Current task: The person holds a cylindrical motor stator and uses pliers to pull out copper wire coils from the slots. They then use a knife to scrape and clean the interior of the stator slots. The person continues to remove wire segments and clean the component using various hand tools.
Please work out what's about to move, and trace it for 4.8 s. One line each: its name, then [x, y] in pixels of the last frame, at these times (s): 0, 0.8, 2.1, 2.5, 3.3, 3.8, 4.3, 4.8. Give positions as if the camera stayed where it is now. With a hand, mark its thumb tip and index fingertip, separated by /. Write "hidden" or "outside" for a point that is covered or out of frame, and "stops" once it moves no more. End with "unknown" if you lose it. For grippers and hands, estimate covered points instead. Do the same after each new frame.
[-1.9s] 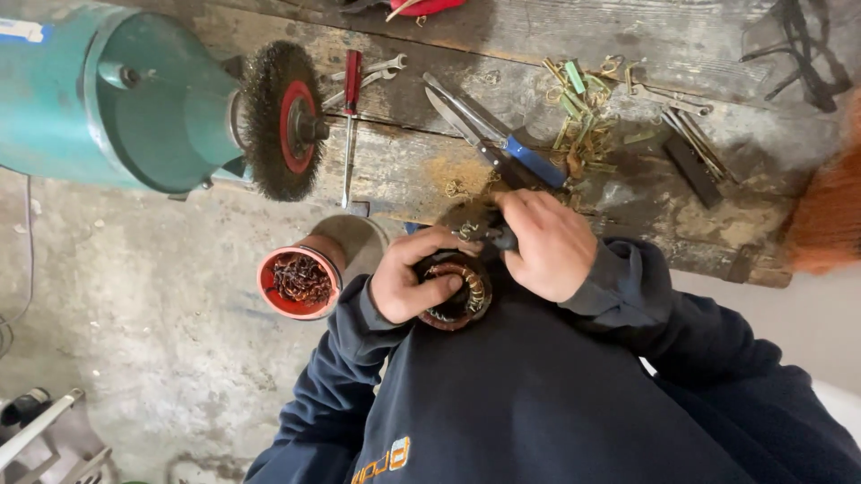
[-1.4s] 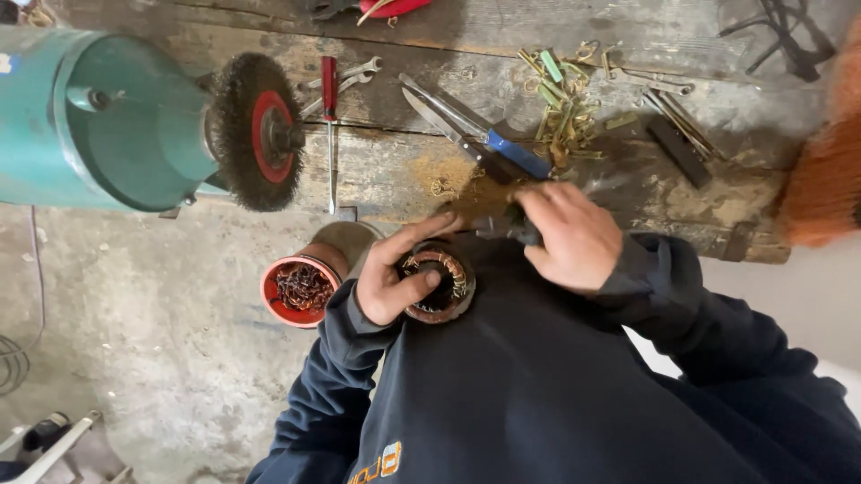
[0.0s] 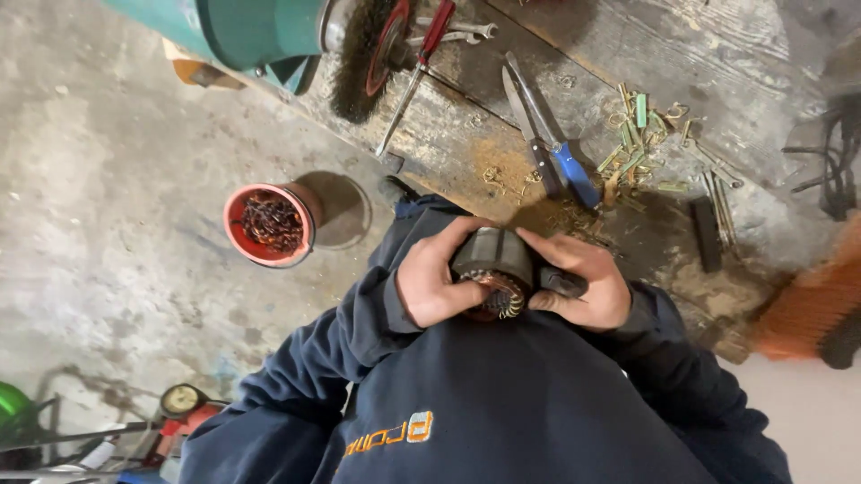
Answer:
cylindrical motor stator with copper windings: [492, 272] [485, 266] [489, 259] [489, 258] [490, 286] [464, 256] [468, 246] [485, 259]
red and black handled pliers: [560, 280] [566, 270] [549, 265] [558, 267] [569, 234] [554, 218] [543, 242] [540, 256]
left hand: [484, 290]/[492, 221] [486, 296]/[481, 223] [489, 287]/[475, 228] [490, 286]/[477, 222] [488, 305]/[483, 251] [462, 272]/[460, 223] [465, 262]/[452, 209] [487, 304]/[481, 223]
right hand: [528, 312]/[524, 236] [631, 263]/[584, 211] [614, 268]/[567, 203] [616, 269]/[580, 219] [569, 247]/[572, 211] [566, 269]/[548, 208] [541, 281]/[532, 219] [525, 294]/[523, 242]

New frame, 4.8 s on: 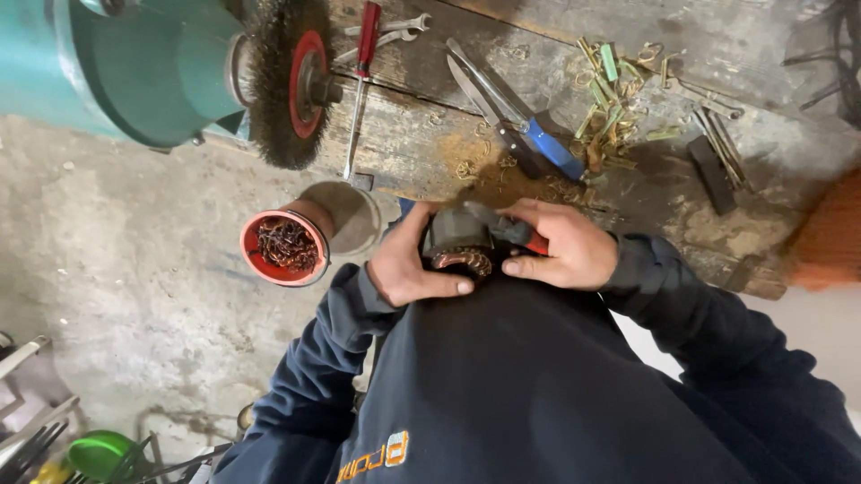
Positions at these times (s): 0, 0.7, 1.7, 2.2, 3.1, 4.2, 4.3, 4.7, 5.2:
cylindrical motor stator with copper windings: [459, 242] [447, 243] [448, 249] [414, 216] [425, 200] [424, 208] stops
red and black handled pliers: [510, 230] [515, 257] [521, 246] [503, 195] [524, 198] stops
knife with dark handle: [496, 124] [496, 124] [496, 124] [496, 124] [511, 139] [489, 236] [489, 236] [471, 219] [493, 232]
left hand: [467, 289]/[448, 206] [459, 265]/[419, 215] [453, 266]/[424, 215] [438, 230]/[385, 193] [442, 243]/[400, 164] [440, 238]/[401, 168] [439, 238]/[400, 168] [441, 245]/[413, 170] [441, 238]/[412, 167]
right hand: [505, 270]/[496, 216] [551, 274]/[525, 209] [555, 262]/[528, 225] [502, 214]/[513, 171] [509, 165]/[523, 137] [507, 268]/[488, 231] [509, 268]/[491, 229] [498, 258]/[475, 218] [511, 260]/[493, 218]

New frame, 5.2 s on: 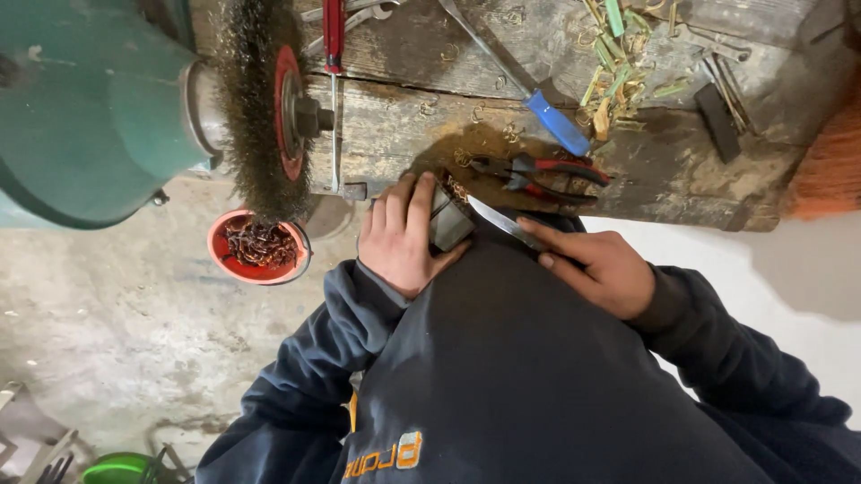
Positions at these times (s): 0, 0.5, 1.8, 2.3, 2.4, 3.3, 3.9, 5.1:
cylindrical motor stator with copper windings: [448, 214] [449, 215] [463, 224] [464, 222] [465, 226] [473, 214] [478, 214] [467, 210]
knife with dark handle: [526, 237] [529, 241] [576, 242] [545, 219] [539, 218] [524, 189] [517, 191] [563, 139]
left hand: [463, 245]/[425, 171] [458, 244]/[431, 175] [467, 268]/[422, 190] [466, 253]/[442, 180] [475, 251]/[445, 188] [474, 224]/[453, 178] [480, 231]/[465, 170] [465, 225]/[457, 169]
right hand: [545, 263]/[522, 218] [543, 265]/[518, 223] [568, 261]/[550, 221] [516, 230]/[526, 212] [499, 247]/[527, 216] [487, 222]/[527, 188] [496, 201]/[529, 179] [538, 152]/[573, 153]

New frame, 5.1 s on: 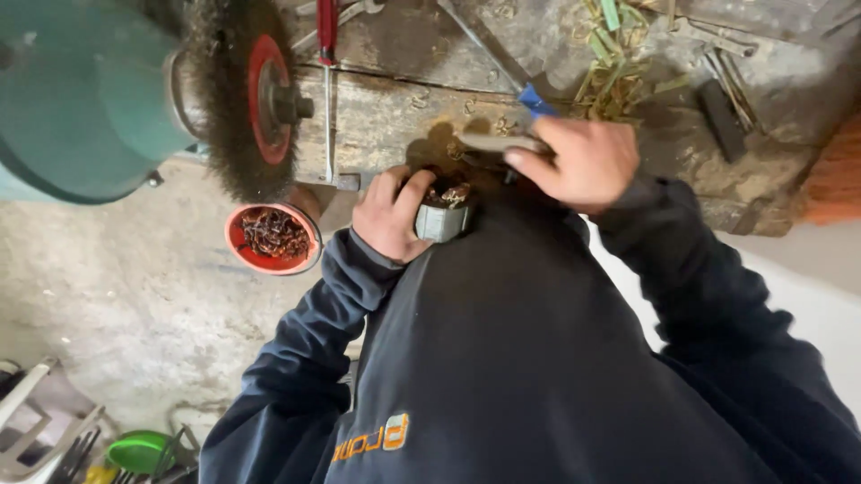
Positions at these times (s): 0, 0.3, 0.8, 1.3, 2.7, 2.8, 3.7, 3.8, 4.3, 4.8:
cylindrical motor stator with copper windings: [443, 211] [440, 214] [442, 219] [445, 216] [441, 216] [440, 217] [439, 219] [438, 218] [438, 222] [461, 221]
knife with dark handle: [522, 144] [471, 181] [451, 202] [482, 164] [489, 175] [478, 175] [468, 193] [466, 193] [450, 216] [470, 243]
left hand: [442, 226]/[431, 171] [441, 226]/[427, 173] [444, 227]/[434, 175] [442, 232]/[431, 176] [444, 226]/[427, 173] [444, 231]/[428, 174] [443, 235]/[426, 205] [444, 235]/[426, 207] [444, 247]/[421, 180] [454, 268]/[455, 213]
right hand: [510, 157]/[547, 159] [455, 229]/[490, 181] [456, 201]/[493, 199] [476, 188]/[496, 151] [480, 194]/[514, 182] [482, 188]/[490, 172] [465, 212]/[500, 201] [452, 208]/[496, 194] [453, 217]/[485, 210] [480, 247]/[502, 236]

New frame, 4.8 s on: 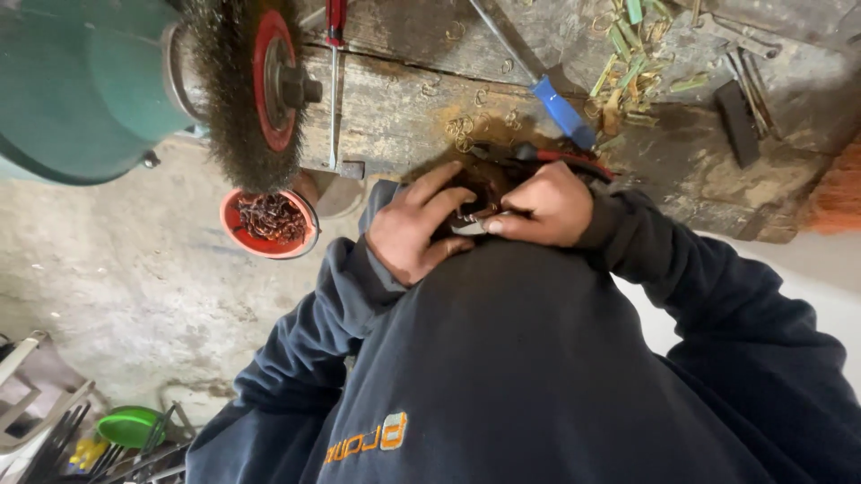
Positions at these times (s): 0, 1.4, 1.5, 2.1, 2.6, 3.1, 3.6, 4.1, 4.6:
cylindrical motor stator with copper windings: [474, 202] [453, 206] [452, 206] [454, 208] [460, 199] [453, 165] [456, 179] [451, 169] [432, 161]
knife with dark handle: [482, 226] [480, 200] [476, 200] [489, 177] [558, 93] [622, 45] [613, 42] [639, 75] [639, 75]
left hand: [465, 250]/[468, 193] [462, 243]/[449, 206] [464, 245]/[452, 205] [463, 244]/[457, 209] [466, 244]/[451, 208] [462, 213]/[450, 179] [459, 213]/[436, 156] [468, 196]/[441, 119] [444, 186]/[421, 115]
right hand: [492, 230]/[514, 220] [480, 214]/[477, 193] [481, 211]/[480, 197] [476, 209]/[473, 197] [506, 99]/[505, 77] [615, 77]/[631, 29] [607, 69]/[615, 21] [569, 124]/[575, 98] [570, 129]/[572, 116]

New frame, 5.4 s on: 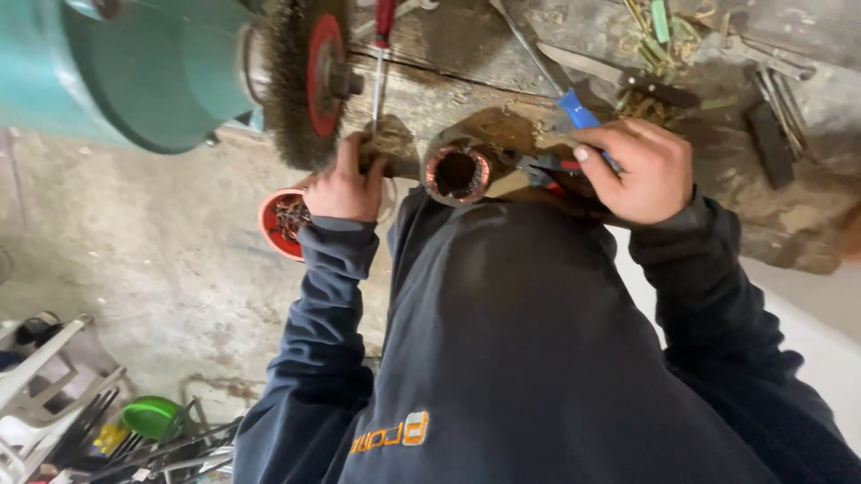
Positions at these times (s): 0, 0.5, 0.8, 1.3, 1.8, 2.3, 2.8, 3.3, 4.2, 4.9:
cylindrical motor stator with copper windings: [459, 171] [459, 171] [459, 171] [459, 171] [459, 171] [459, 171] [368, 80] [367, 77] [370, 85] [376, 85]
red-handled screwdriver: [381, 58] [455, 80] [472, 81] [509, 95] [504, 279] [414, 285] [407, 252] [409, 249] [399, 232] [381, 236]
left hand: [380, 157]/[359, 135] [408, 133]/[400, 115] [427, 139]/[409, 120] [422, 119]/[403, 109] [380, 241]/[388, 230] [358, 182]/[355, 139] [373, 116]/[367, 34] [378, 116]/[359, 29] [383, 123]/[369, 44] [384, 122]/[377, 45]
right hand: [581, 145]/[585, 138] [577, 197]/[579, 184] [558, 229]/[553, 218] [536, 265]/[531, 255] [531, 258]/[551, 233] [437, 263]/[442, 238] [412, 240]/[418, 216] [419, 226]/[435, 201] [409, 206]/[412, 185] [398, 209]/[398, 178]

